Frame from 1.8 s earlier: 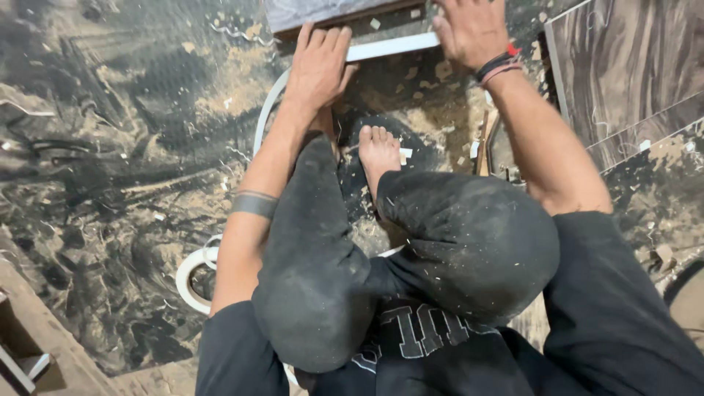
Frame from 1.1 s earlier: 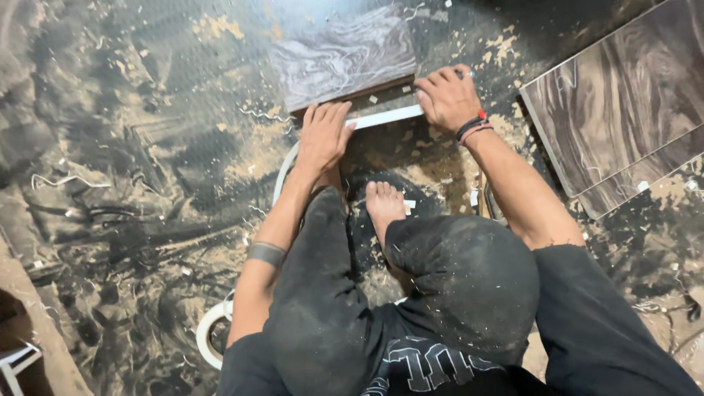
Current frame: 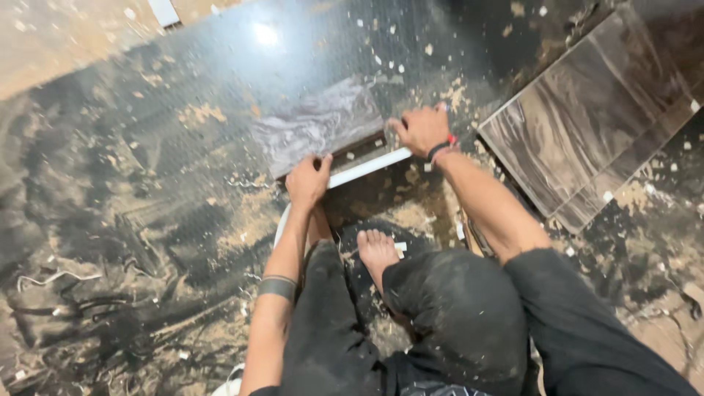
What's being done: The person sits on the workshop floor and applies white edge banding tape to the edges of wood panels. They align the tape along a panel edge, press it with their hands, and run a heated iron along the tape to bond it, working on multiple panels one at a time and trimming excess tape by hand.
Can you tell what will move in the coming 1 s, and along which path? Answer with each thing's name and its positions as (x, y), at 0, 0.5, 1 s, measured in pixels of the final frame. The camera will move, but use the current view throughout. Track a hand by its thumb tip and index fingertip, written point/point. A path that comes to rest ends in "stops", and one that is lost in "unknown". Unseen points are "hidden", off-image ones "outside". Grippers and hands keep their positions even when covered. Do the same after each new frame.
small wood-grain panel: (380, 187) (360, 184) (359, 199)
white edge banding tape strip: (283, 222) (312, 171) (294, 282)
left hand: (329, 154)/(320, 161) (321, 195)/(303, 168) (340, 195)/(332, 179)
right hand: (387, 125)/(400, 131) (352, 169)/(346, 152) (378, 174)/(377, 156)

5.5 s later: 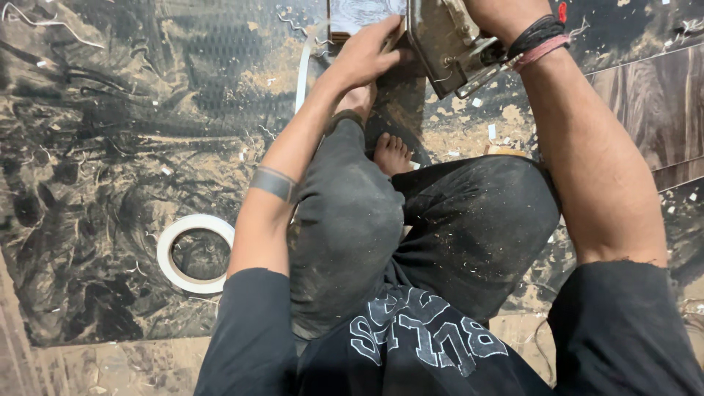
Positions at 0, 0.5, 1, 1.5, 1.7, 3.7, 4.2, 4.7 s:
small wood-grain panel: (400, 72) (415, 60) (406, 69) (417, 60) (427, 63) (413, 70) (421, 64) (424, 74)
metal clothes iron: hidden hidden hidden (496, 47) (550, 54) hidden (527, 154) (527, 154)
left hand: (398, 49)/(395, 24) (409, 46)/(398, 39) (407, 41)/(401, 35) (411, 46)/(411, 31) (414, 45)/(414, 27) (411, 43)/(404, 35) (423, 43)/(418, 22) (409, 46)/(411, 26)

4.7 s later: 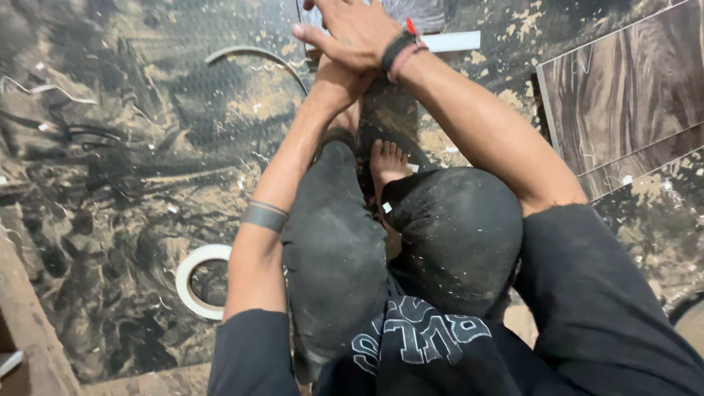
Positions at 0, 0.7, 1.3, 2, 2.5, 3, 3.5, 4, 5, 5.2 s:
small wood-grain panel: (400, 86) (417, 105) (562, 16) hidden hidden hidden hidden hidden hidden hidden
small wood-grain panel: (416, 13) (416, 13) (416, 13) outside outside (361, 39) (413, 21) (591, 74) (673, 83) outside
white edge banding tape strip: (273, 56) (273, 56) (273, 56) (273, 56) (273, 56) (275, 66) (372, 14) (432, 43) (436, 41) (445, 39)
left hand: (378, 64)/(377, 43) (380, 136)/(402, 108) (304, 97)/(294, 91) (329, 39)/(298, 19) (345, 42)/(333, 29) (312, 88)/(295, 86) (375, 26)/(374, 4) (380, 62)/(383, 38) (417, 53)/(422, 30) (423, 49)/(430, 36)
right hand: (313, 34)/(321, 8) (460, 112)/(449, 122) (487, 50)/(504, 41) (429, 40)/(450, 10) (448, 125)/(469, 90) (432, 74)/(435, 64) (414, 56)/(424, 33) (467, 40)/(490, 8) (476, 45)/(477, 27) (479, 43)/(477, 27)

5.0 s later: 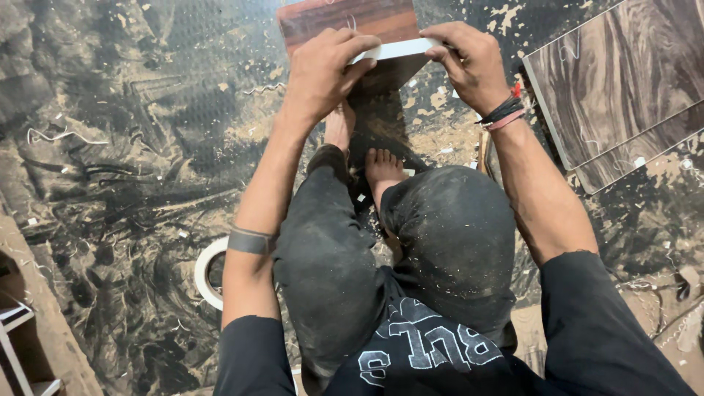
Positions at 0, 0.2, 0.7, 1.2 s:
small wood-grain panel: (385, 73) (391, 69) (395, 66) (397, 64)
white edge banding tape strip: (394, 48) (404, 45) (408, 40) (414, 35)
left hand: (371, 63)/(373, 40) (376, 58)/(381, 45) (380, 56)/(381, 46) (382, 52)/(385, 42)
right hand: (430, 47)/(428, 31) (434, 45)/(429, 31) (449, 38)/(449, 15) (477, 72)/(480, 52)

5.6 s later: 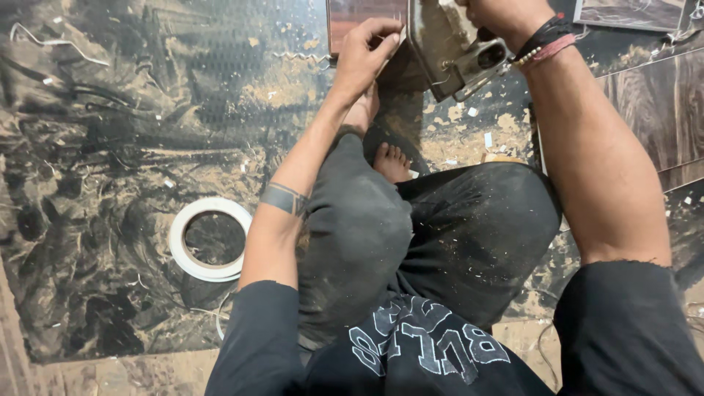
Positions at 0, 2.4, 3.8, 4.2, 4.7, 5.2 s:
small wood-grain panel: (405, 66) (424, 70) (461, 66) (461, 62) (448, 64) (450, 60)
metal clothes iron: (453, 49) hidden (523, 131) (514, 187) (516, 185) (518, 183)
white edge banding tape strip: (403, 34) (346, 125) (468, 40) (469, 37) (435, 37) (456, 36)
left hand: (397, 37)/(397, 27) (407, 43)/(397, 18) (430, 44)/(429, 30) (429, 42)/(429, 30) (429, 38)/(430, 22) (429, 40)/(429, 28)

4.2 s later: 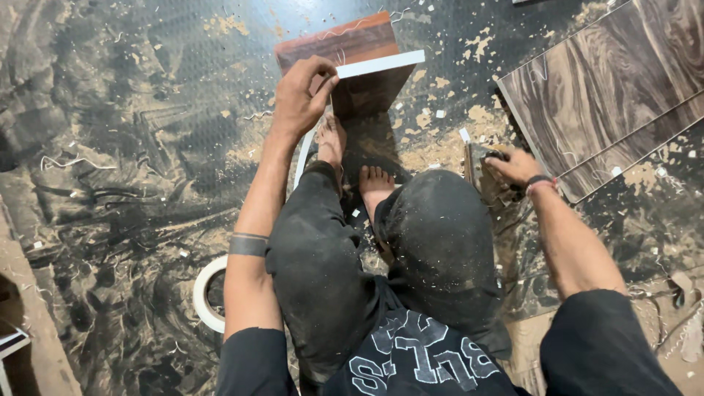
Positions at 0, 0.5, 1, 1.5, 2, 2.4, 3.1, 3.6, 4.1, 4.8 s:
white edge banding tape strip: (368, 66) (341, 75) (364, 66) (382, 68) (346, 73) (374, 63) (381, 59) (373, 61) (377, 61) (366, 61)
left hand: (336, 81)/(331, 72) (334, 77)/(330, 65) (334, 79)/(330, 70) (372, 31)/(356, 19) (460, 47)/outside (376, 87)/(367, 21) (371, 81)/(354, 53) (368, 82)/(351, 53) (368, 81)/(350, 54) (359, 75)/(345, 40)
right hand: (483, 154)/(492, 151) (318, 37)/(338, 40) (413, 4)/(381, 42) (388, 87)/(396, 67) (389, 87)/(388, 74) (386, 83)/(393, 68) (423, 52)/(419, 63) (404, 53)/(414, 49) (427, 55)/(428, 70) (431, 22)/(437, 34)

